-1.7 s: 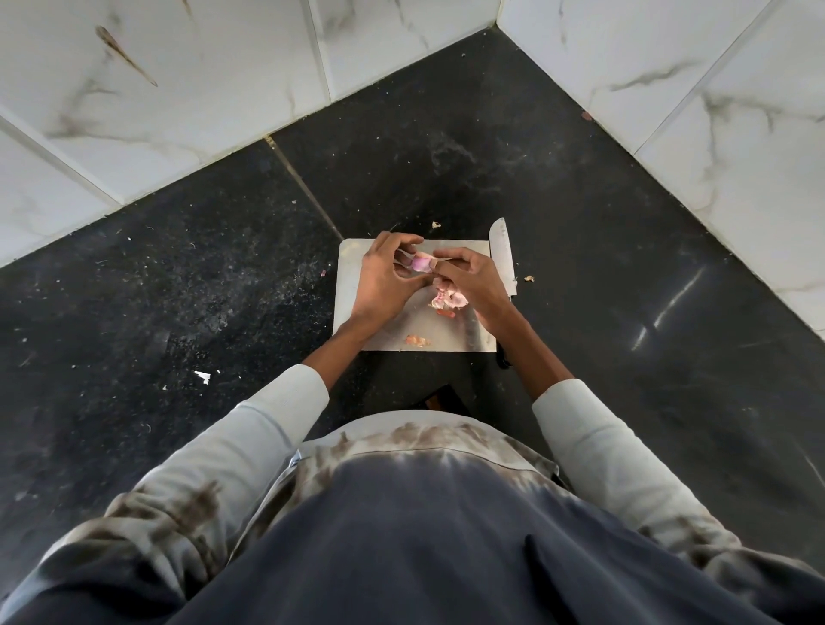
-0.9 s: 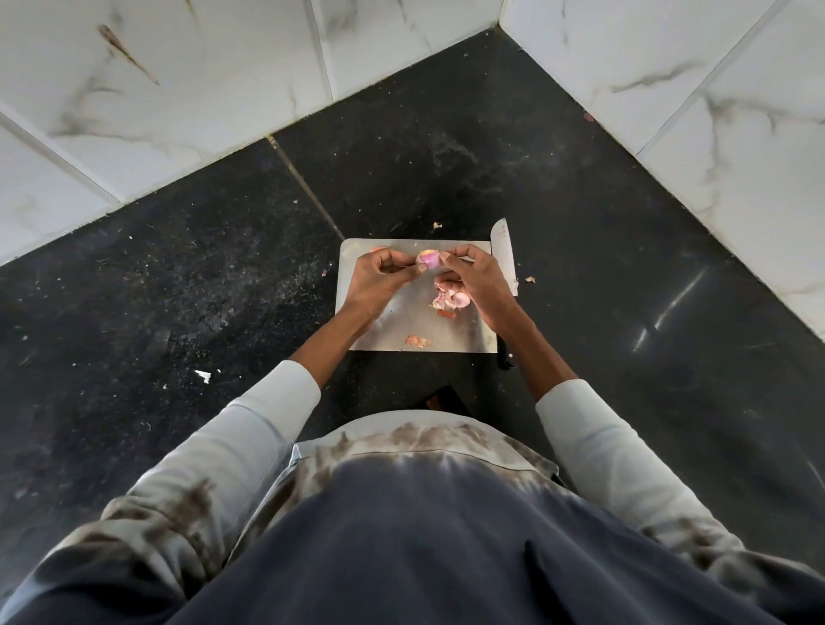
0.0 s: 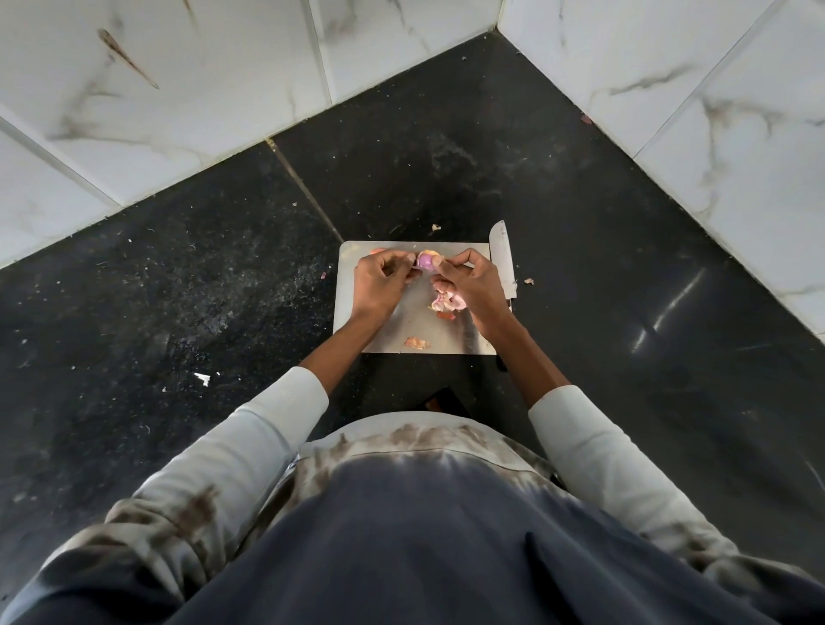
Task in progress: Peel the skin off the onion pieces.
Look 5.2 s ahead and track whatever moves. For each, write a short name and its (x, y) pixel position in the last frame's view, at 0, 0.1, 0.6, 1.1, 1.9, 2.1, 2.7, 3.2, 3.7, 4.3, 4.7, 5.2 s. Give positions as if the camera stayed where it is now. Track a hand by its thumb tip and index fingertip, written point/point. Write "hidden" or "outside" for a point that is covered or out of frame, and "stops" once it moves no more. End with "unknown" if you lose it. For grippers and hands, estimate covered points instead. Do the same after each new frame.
larger pink onion: (429, 260) (430, 260) (429, 259) (430, 258) (432, 258) (433, 256) (437, 252) (444, 248) (448, 248) (460, 247) (478, 248) (456, 247)
pale strip of onion skin: hidden hidden hidden hidden hidden hidden hidden (425, 250) (425, 252) (426, 259) (417, 276) (431, 271)
left hand: (411, 262)/(415, 260) (420, 260)/(417, 259) (416, 256)/(414, 253) (418, 257)/(416, 251) (420, 262)/(416, 255) (416, 262)/(413, 257) (416, 256)/(418, 256) (412, 251)/(418, 253) (409, 252)/(416, 254) (404, 258)/(414, 263) (406, 272)/(405, 278) (435, 290)/(425, 278)
right hand: (434, 264)/(444, 267) (435, 264)/(444, 267) (432, 261)/(444, 262) (431, 258)/(443, 261) (432, 257)/(443, 255) (433, 257)/(444, 253) (433, 253)/(436, 251) (455, 247)/(441, 250) (454, 245)/(439, 254) (474, 244)/(451, 251) (490, 252)/(469, 248) (467, 252)/(458, 238)

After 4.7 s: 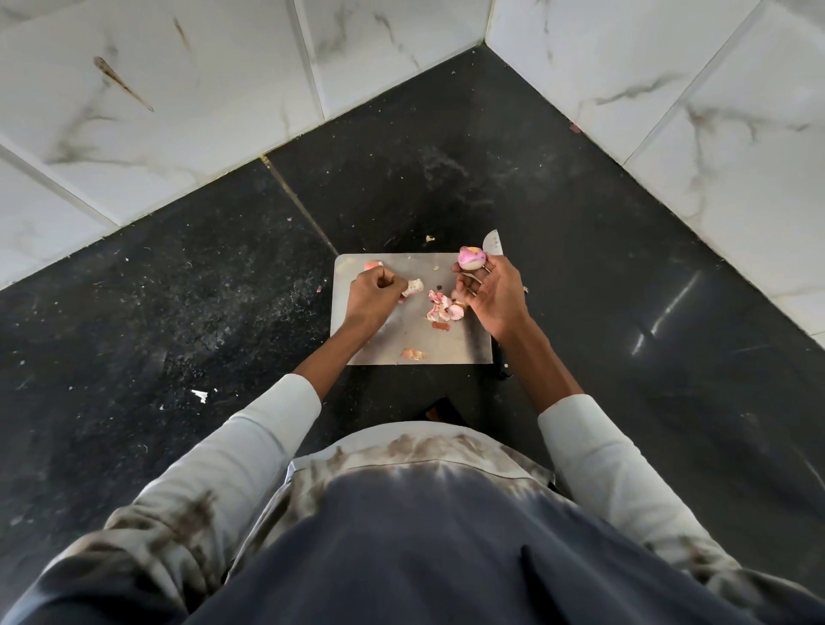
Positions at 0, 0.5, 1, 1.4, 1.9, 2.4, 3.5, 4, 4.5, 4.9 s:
larger pink onion: (472, 258) (450, 258) (433, 263) (429, 264) (418, 267) (415, 267) (415, 266) (414, 268) (418, 269) (428, 255)
pale strip of onion skin: (412, 287) (426, 282) hidden hidden hidden hidden hidden (426, 277) stops
left hand: (401, 283)/(400, 289) (430, 300)/(420, 289) (432, 281)/(423, 252) (433, 280)/(428, 248) (427, 278)/(418, 253) (423, 280)/(415, 255) (424, 277)/(412, 258) (417, 284)/(413, 257) (421, 282)/(417, 256) (418, 264)/(410, 248)
right hand: (483, 262)/(462, 258) (460, 263)/(451, 249) (439, 272)/(438, 252) (429, 268)/(438, 250) (421, 268)/(430, 254) (424, 266)/(430, 258) (425, 260)/(432, 260) (442, 278)/(446, 275) (442, 262)/(443, 271) (435, 255)/(438, 252)

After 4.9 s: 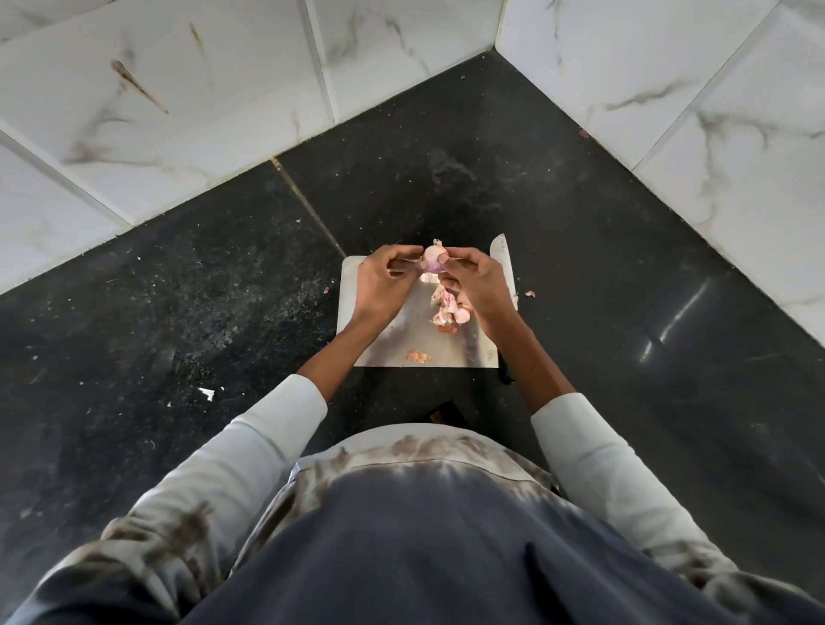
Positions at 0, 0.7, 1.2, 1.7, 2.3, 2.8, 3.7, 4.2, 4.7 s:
larger pink onion: (434, 258) (435, 254) (430, 271) (443, 263) (437, 263) (443, 269) (449, 270) (450, 257) (450, 261)
left hand: (425, 266)/(417, 250) (425, 265)/(417, 251) (424, 276)/(420, 270) (431, 268)/(427, 260) (431, 268)/(423, 271) (429, 271)/(424, 273) (432, 270)/(429, 270) stops
right hand: (441, 258)/(444, 255) (432, 261)/(445, 248) (429, 276)/(441, 270) (446, 268)/(452, 263) (441, 271)/(448, 264) (452, 267)/(448, 266) (449, 270)/(444, 275) (443, 259)/(447, 252) (461, 259)/(440, 270)

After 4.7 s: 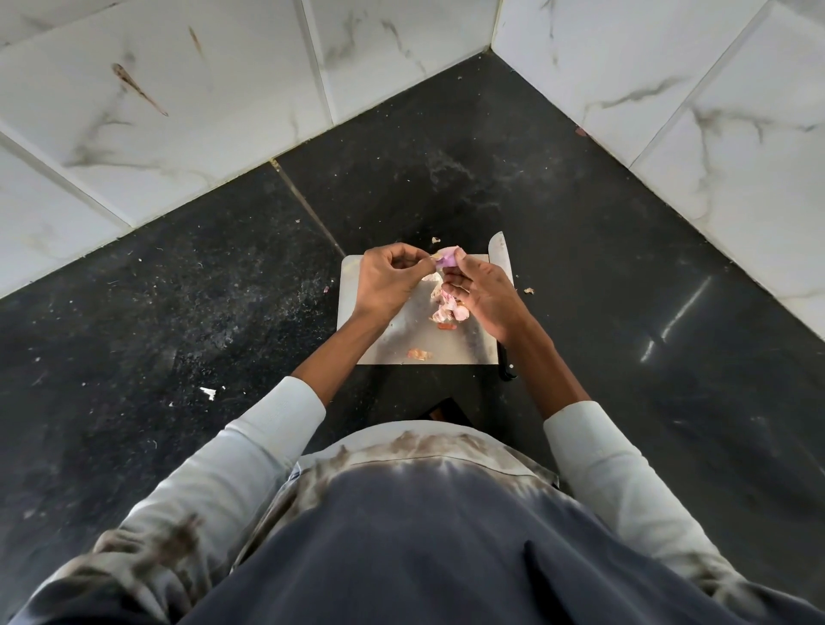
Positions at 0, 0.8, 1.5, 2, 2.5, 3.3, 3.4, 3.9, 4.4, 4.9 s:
larger pink onion: (449, 258) (450, 254) (450, 256) (453, 252) (454, 253) (454, 253) (455, 253) (451, 256) (456, 257) (475, 254)
left hand: (434, 262)/(428, 262) (435, 261)/(431, 257) (436, 259)/(431, 260) (448, 260)/(442, 259) (441, 263)/(440, 265) (441, 258)/(437, 258) (442, 260)/(438, 260) (442, 258)/(436, 261) (446, 266)/(443, 269) (429, 270)/(426, 270)
right hand: (459, 256)/(439, 267) (450, 261)/(448, 249) (449, 254)/(449, 254) (461, 256)/(441, 262) (467, 250)/(441, 261) (466, 254)/(445, 265) (468, 251)/(444, 262) (455, 256)/(443, 261) (468, 253)/(442, 264) (489, 251)/(456, 255)

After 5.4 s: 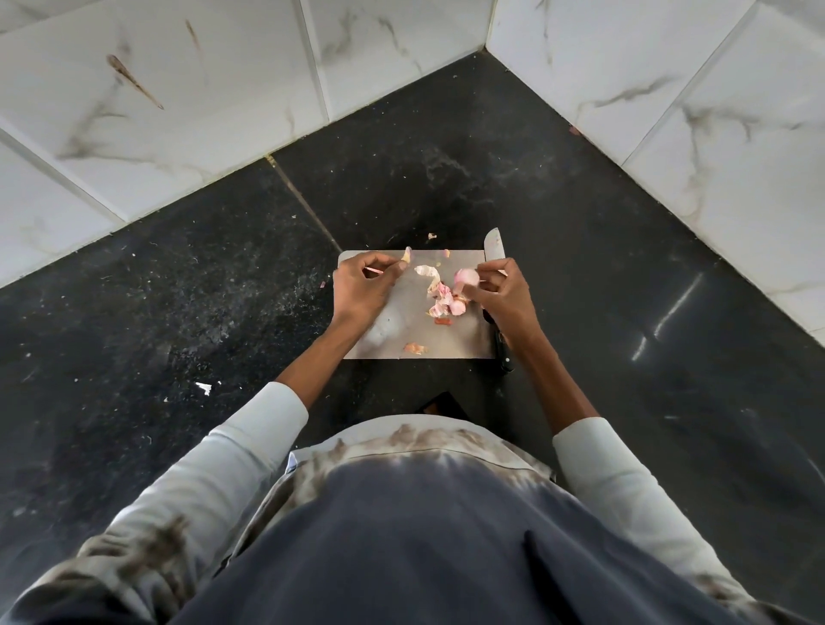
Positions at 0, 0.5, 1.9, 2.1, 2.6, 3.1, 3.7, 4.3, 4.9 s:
larger pink onion: (465, 281) (365, 323) (374, 323) stops
smaller reddish onion: hidden (376, 270) (376, 267) (383, 263) (413, 255) (436, 251) (435, 252) (427, 247) (432, 245)
left hand: (400, 264)/(399, 265) (369, 267)/(368, 265) (384, 277)/(384, 257) (384, 270)/(388, 255) (416, 269)/(420, 233) (435, 266)/(427, 227) (431, 260)/(423, 247) (424, 256)/(421, 241) (423, 247)/(420, 240)
right hand: (456, 286)/(478, 271) (367, 333)/(369, 308) (470, 282)/(468, 261) (471, 275)/(462, 274) (448, 249)/(446, 250) (441, 249)/(440, 245) (440, 253)/(441, 250) (426, 250)/(442, 235) (426, 254)/(438, 243)

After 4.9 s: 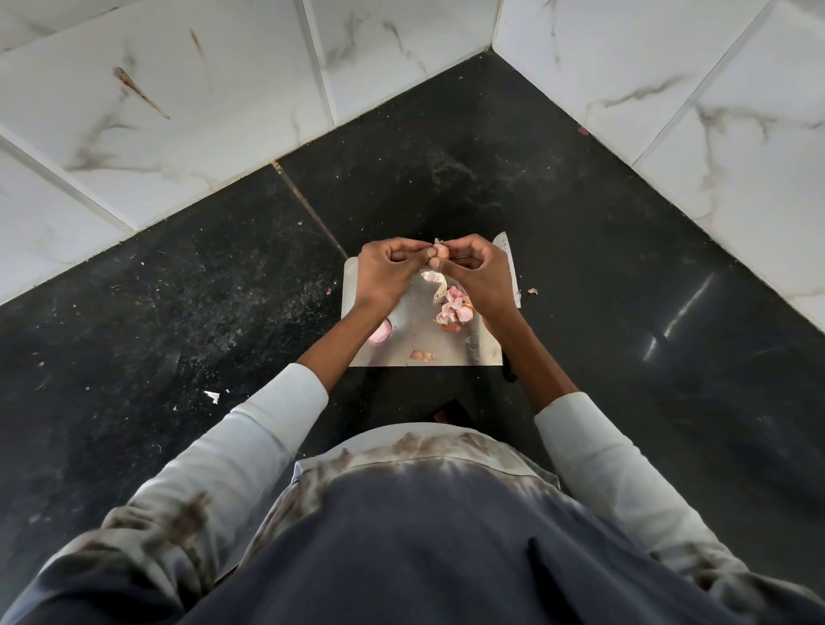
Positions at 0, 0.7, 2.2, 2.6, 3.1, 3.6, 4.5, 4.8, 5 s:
smaller reddish onion: (438, 253) (437, 254) (441, 249) (440, 251) (443, 253) (451, 252) (446, 255) (452, 267) (453, 268)
left hand: (429, 255)/(426, 248) (430, 252)/(425, 255) (429, 253)/(428, 249) (426, 255)/(424, 254) (427, 256)/(429, 259) (439, 258)/(434, 251) (437, 257)/(430, 255) (434, 269)/(433, 267) (436, 273)/(435, 270)
right hand: (433, 262)/(444, 250) (432, 263)/(442, 253) (435, 259)/(448, 249) (434, 262)/(447, 251) (439, 262)/(445, 249) (447, 261)/(455, 249) (446, 260)/(450, 251) (456, 271)/(452, 263) (459, 275)/(456, 265)

